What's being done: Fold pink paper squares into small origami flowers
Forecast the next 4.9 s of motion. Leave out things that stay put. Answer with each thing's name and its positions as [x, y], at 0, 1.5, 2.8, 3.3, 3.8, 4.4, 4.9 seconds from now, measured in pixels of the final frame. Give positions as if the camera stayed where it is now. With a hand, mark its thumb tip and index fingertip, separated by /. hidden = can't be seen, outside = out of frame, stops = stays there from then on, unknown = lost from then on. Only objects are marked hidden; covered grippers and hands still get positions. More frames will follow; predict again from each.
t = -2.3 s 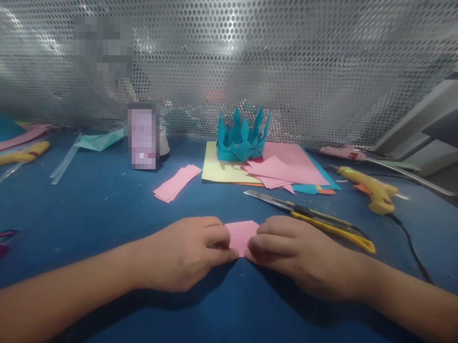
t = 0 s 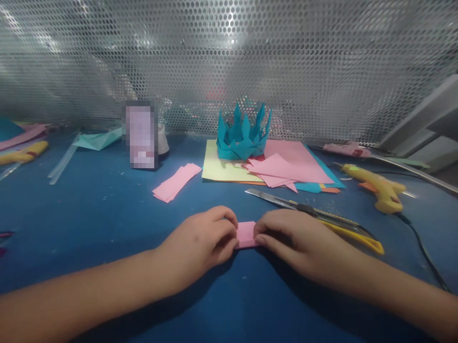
left hand: [234, 238]/[232, 248] [236, 235]/[234, 245] [227, 244]/[229, 257] unknown
right hand: [259, 235]/[258, 245] [258, 232]/[256, 241] [260, 236]/[266, 239] [259, 235]/[265, 238] [269, 234]/[267, 239] [260, 233]/[243, 219] [259, 234]/[250, 230]

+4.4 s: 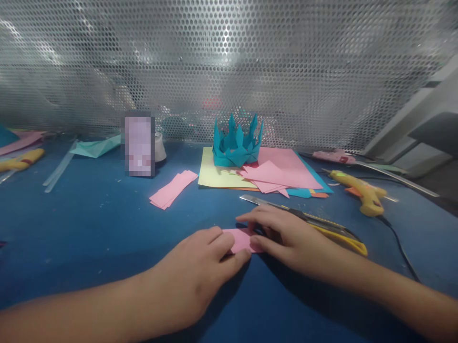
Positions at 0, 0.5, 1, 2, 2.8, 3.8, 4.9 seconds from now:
left hand: [218, 278]/[249, 256] [232, 249]/[236, 258] [233, 252]/[234, 251] [231, 249]/[223, 248] [231, 249]/[220, 253] [230, 248]/[219, 258] [230, 248]/[231, 253]
right hand: [252, 236]/[237, 223] [252, 238]/[243, 234] [246, 233]/[239, 240] [247, 249]/[238, 246] [248, 251]/[241, 256] [250, 249]/[243, 249] [261, 266]/[242, 260]

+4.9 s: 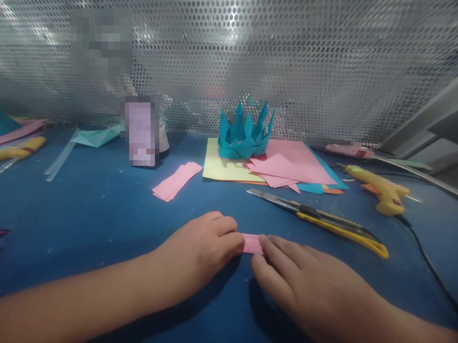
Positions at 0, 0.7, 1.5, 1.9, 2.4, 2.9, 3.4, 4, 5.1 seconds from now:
folded pink origami paper: [248, 244] [246, 247] [249, 244] [250, 242] [265, 232] [262, 218] [261, 231] [259, 236] [261, 243]
left hand: [239, 247]/[240, 252] [239, 248]/[233, 253] [243, 247]/[238, 248] [245, 244]/[247, 244] [256, 236]/[266, 236] [260, 217]/[259, 220] [262, 219]/[255, 234] [264, 221]/[254, 235] [268, 249]/[261, 253]
right hand: [276, 270]/[253, 261] [260, 259]/[259, 261] [261, 253]/[254, 248] [260, 253]/[250, 237] [270, 234]/[260, 236] [268, 224]/[264, 215] [270, 235]/[263, 227] [267, 235]/[260, 233] [266, 246]/[263, 242]

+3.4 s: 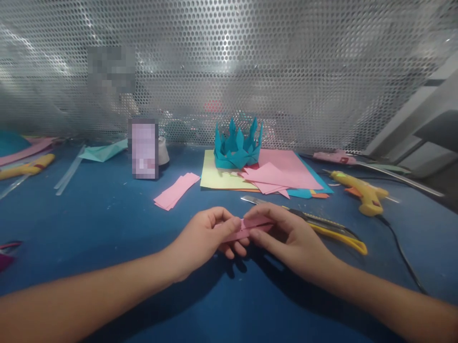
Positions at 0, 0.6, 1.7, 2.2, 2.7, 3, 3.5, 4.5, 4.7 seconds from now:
folded pink origami paper: [245, 228] [244, 232] [247, 238] [241, 221] [240, 220] [238, 222] [237, 223] [225, 221] [224, 220]
left hand: [246, 218]/[242, 231] [248, 219]/[241, 232] [251, 242]/[247, 247] [244, 218]/[241, 225] [244, 218]/[241, 223] [244, 217]/[241, 223] [248, 223]/[242, 224] [229, 208]/[228, 213] [229, 210]/[227, 214]
right hand: [253, 230]/[247, 224] [251, 232]/[245, 230] [251, 241]/[248, 238] [246, 229]/[252, 220] [253, 227]/[249, 229] [254, 228]/[248, 234] [253, 235]/[241, 235] [235, 250]/[224, 219] [232, 251]/[224, 217]

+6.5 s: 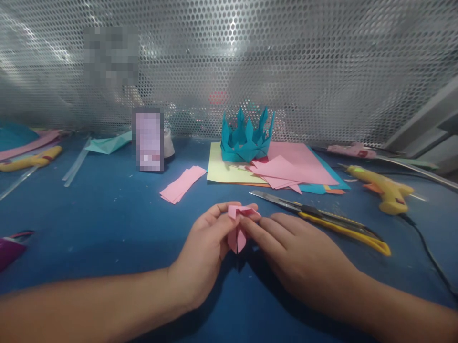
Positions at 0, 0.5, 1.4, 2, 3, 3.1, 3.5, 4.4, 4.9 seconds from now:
folded pink origami paper: [240, 223] [242, 221] [247, 228] [250, 232] [249, 229] [247, 226] [246, 228] [247, 229] [249, 235]
left hand: [240, 208]/[243, 206] [247, 212]/[247, 208] [257, 223]/[250, 223] [261, 227]/[257, 232] [254, 229]/[256, 228] [252, 228]/[254, 225] [253, 230]/[253, 223] [268, 224]/[256, 225] [272, 235]/[260, 234]
right hand: [265, 245]/[239, 221] [265, 226]/[259, 224] [253, 228]/[252, 233] [257, 222]/[261, 239] [257, 226]/[254, 236] [256, 230]/[252, 233] [255, 229]/[253, 233] [264, 219]/[265, 223] [265, 218]/[280, 234]

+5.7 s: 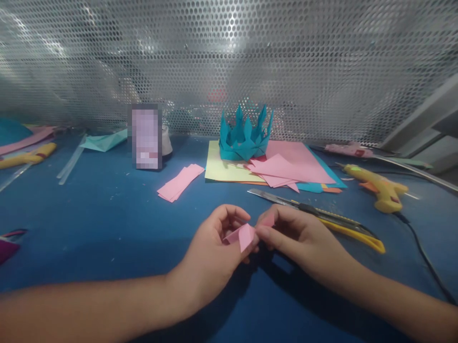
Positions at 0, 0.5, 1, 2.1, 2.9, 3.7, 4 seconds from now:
folded pink origami paper: [248, 234] [246, 229] [246, 224] [250, 234] [249, 233] [249, 227] [246, 228]
left hand: [265, 231]/[248, 220] [260, 227]/[245, 218] [257, 225]/[250, 214] [258, 250]/[256, 237] [264, 233]/[254, 234] [257, 226]/[249, 226] [260, 231]/[239, 201]
right hand: [253, 229]/[265, 239] [257, 225]/[268, 240] [259, 240]/[261, 217] [274, 242]/[265, 247] [253, 235]/[257, 241] [263, 225]/[250, 231] [257, 232]/[255, 242]

